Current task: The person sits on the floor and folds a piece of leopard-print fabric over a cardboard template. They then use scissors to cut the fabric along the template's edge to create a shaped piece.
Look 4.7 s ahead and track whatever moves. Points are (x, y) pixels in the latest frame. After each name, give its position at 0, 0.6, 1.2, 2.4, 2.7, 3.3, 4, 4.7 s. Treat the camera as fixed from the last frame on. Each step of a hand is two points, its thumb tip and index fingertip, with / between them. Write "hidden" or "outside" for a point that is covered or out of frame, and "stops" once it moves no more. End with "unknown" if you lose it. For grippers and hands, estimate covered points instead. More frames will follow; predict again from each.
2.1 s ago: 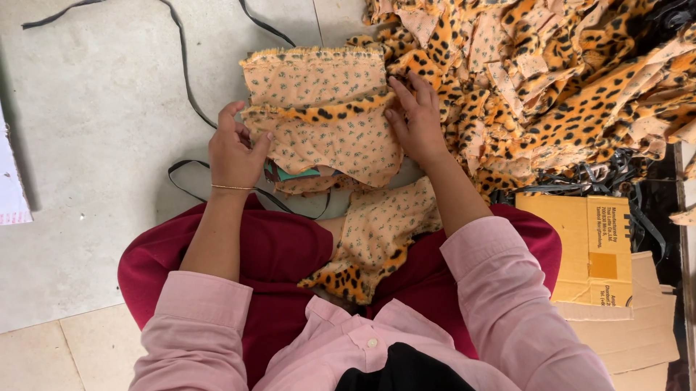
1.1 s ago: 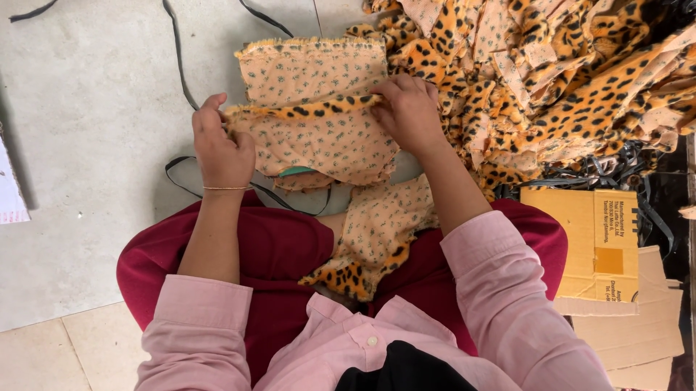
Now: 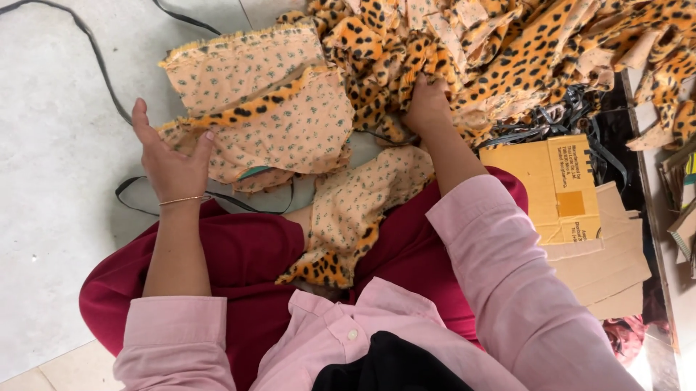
black-handled scissors: hidden hidden (456, 129) (407, 60) (395, 63) (341, 89) (340, 94) (370, 142)
large leopard-print fabric piece: (272, 130) (265, 126) (265, 126) (265, 126) (265, 126) (281, 123) (287, 135) (247, 72)
left hand: (210, 132)/(141, 101) (361, 114)/(368, 88) (416, 144)/(423, 120) (418, 80)/(416, 75) (403, 92)/(403, 63) (246, 110)/(240, 108) (288, 110)/(276, 117) (224, 55)/(225, 49)
right hand: (406, 117)/(422, 79) (419, 89)/(419, 71) (454, 134)/(460, 131) (437, 65)/(438, 62) (398, 97)/(400, 51) (333, 125)/(334, 97) (339, 128)/(331, 109) (411, 165)/(365, 163)

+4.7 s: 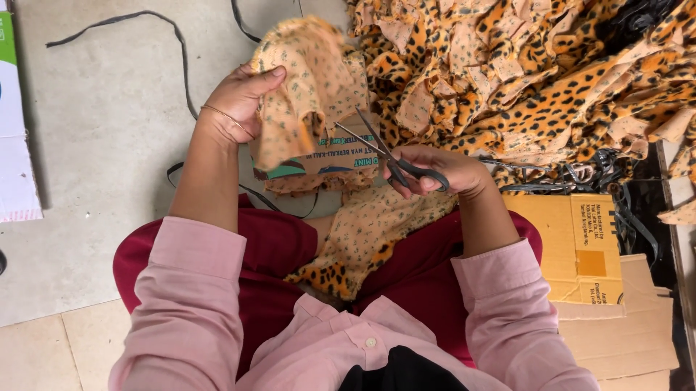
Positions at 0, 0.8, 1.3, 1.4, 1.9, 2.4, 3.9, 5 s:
black-handled scissors: (391, 159) (360, 141) (356, 136) (353, 136) (343, 141) (335, 152) (330, 154) (332, 164)
large leopard-print fabric piece: (299, 87) (304, 92) (313, 94) (307, 95) (311, 102) (306, 112) (311, 125) (309, 134)
left hand: (284, 71)/(286, 67) (319, 116)/(321, 75) (323, 121)/(328, 82) (320, 117)/(323, 75) (319, 128)/(322, 96) (309, 141)/(309, 112) (317, 143)/(289, 90) (307, 162)/(316, 135)
right hand: (424, 183)/(385, 178) (379, 169)/(352, 157) (374, 165)/(352, 157) (370, 168)/(350, 157) (353, 172)/(344, 161) (341, 178)/(336, 165) (335, 181)/(331, 169) (330, 189)/(325, 172)

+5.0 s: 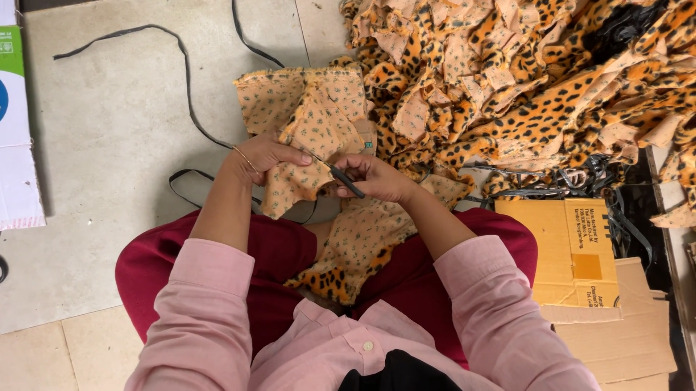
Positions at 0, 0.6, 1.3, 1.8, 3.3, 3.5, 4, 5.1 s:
black-handled scissors: (332, 169) (325, 169) (323, 162) (321, 159) (325, 157) (325, 157) (328, 154) (425, 122)
large leopard-print fabric piece: (310, 141) (317, 147) (318, 143) (318, 143) (322, 142) (323, 142) (324, 141) (340, 143)
left hand: (308, 168)/(317, 143) (313, 176)/(324, 151) (318, 176)/(319, 161) (305, 148)/(298, 150) (301, 141)/(284, 152) (310, 150)/(291, 159) (311, 146)/(298, 153) (320, 139)/(316, 138)
right hand: (330, 194)/(325, 178) (328, 196)/(323, 180) (327, 186)/(323, 175) (324, 188)/(320, 173) (331, 182)/(327, 172) (328, 183)/(324, 170) (332, 183)/(330, 169) (425, 140)/(440, 130)

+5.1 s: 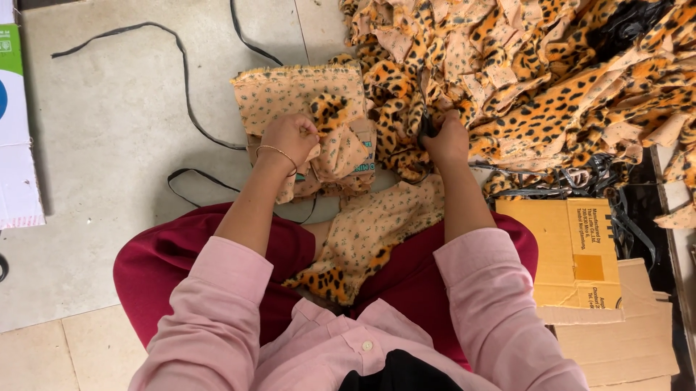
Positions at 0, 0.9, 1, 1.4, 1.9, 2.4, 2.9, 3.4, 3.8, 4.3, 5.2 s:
large leopard-print fabric piece: (339, 141) (343, 132) (343, 133) (331, 126) (316, 130) (316, 129) (320, 129) (327, 132) (328, 132) (321, 122) (332, 119)
narrow leopard-print fabric offcut: (291, 179) (297, 200) (293, 205) (268, 204) (281, 201) (264, 189) (276, 195) (283, 198) (284, 198) (260, 175) (255, 154)
left hand: (318, 137)/(315, 136) (310, 161)/(301, 153) (317, 168)/(297, 160) (300, 156)/(303, 147) (286, 157)/(287, 151) (284, 143)/(262, 155) (288, 156)/(281, 167) (302, 169)/(296, 176) (305, 173)/(296, 181) (278, 156)/(271, 145) (248, 133)/(229, 119)
right hand: (425, 138)/(441, 128) (360, 136)/(362, 125) (358, 141)/(360, 120) (338, 136)/(335, 109) (343, 118)/(351, 86) (354, 138)/(370, 142) (359, 127)/(366, 129) (371, 129)/(380, 118) (372, 128)/(382, 113) (321, 157)/(320, 151) (288, 143)/(294, 110)

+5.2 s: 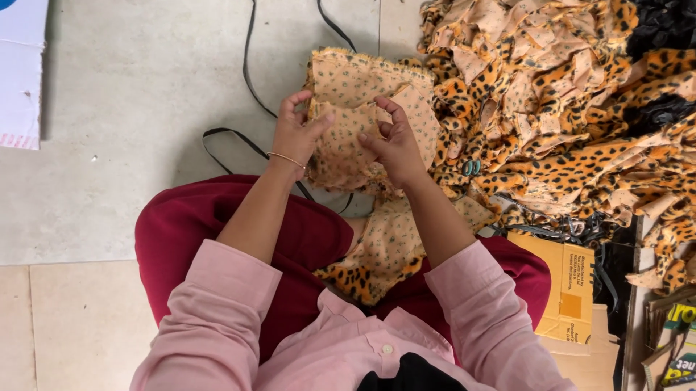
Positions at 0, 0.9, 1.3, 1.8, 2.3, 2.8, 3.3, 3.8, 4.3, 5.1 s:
narrow leopard-print fabric offcut: (343, 141) (341, 136) (352, 133) (348, 121) (371, 137) stops
small leopard-print fabric scrap: hidden hidden hidden hidden hidden hidden (472, 133) (549, 129) (430, 115) (387, 92)
left hand: (334, 116)/(311, 95) (315, 135)/(325, 112) (347, 136)/(345, 136) (355, 160)/(346, 161) (355, 147)/(364, 121) (362, 156)/(364, 123) (389, 143)/(388, 126) (465, 155)/(472, 124) (401, 115)/(396, 108) (353, 99)/(363, 90)
right hand: (363, 136)/(376, 104) (361, 134)/(365, 120) (373, 155)/(370, 151) (356, 174)/(357, 169) (376, 141)/(377, 113) (376, 141)/(376, 115) (444, 140)/(453, 137) (518, 123)/(537, 116) (424, 125)/(433, 109) (377, 92)/(378, 88)

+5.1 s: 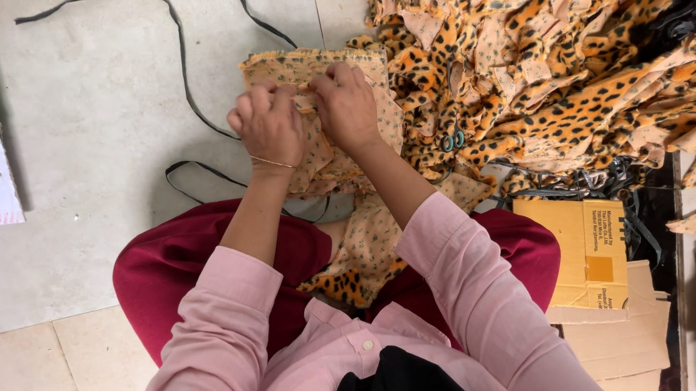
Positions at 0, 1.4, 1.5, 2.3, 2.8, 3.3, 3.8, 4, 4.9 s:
small leopard-print fabric scrap: (301, 98) (319, 105) (319, 105) hidden hidden hidden hidden hidden hidden
leopard-print fabric strip: hidden (425, 140) (402, 145) (328, 116) (323, 110) (337, 101) (323, 112) stops
leopard-print fabric scrap: hidden hidden hidden hidden hidden hidden (453, 75) (456, 66) (322, 84)
left hand: (287, 105)/(295, 94) (426, 162)/(434, 93) (395, 164)/(408, 126) (296, 107)/(286, 91) (286, 98)/(277, 82) (325, 113)/(316, 114) (406, 107)/(406, 95) (441, 82)/(441, 42) (284, 89)/(256, 61)
right hand: (315, 90)/(316, 85) (414, 134)/(419, 156) (394, 147)/(408, 168) (369, 111)/(367, 94) (371, 99)/(355, 109) (371, 108)/(356, 104) (441, 79)/(446, 82) (481, 68)/(477, 67) (364, 92)/(373, 82)

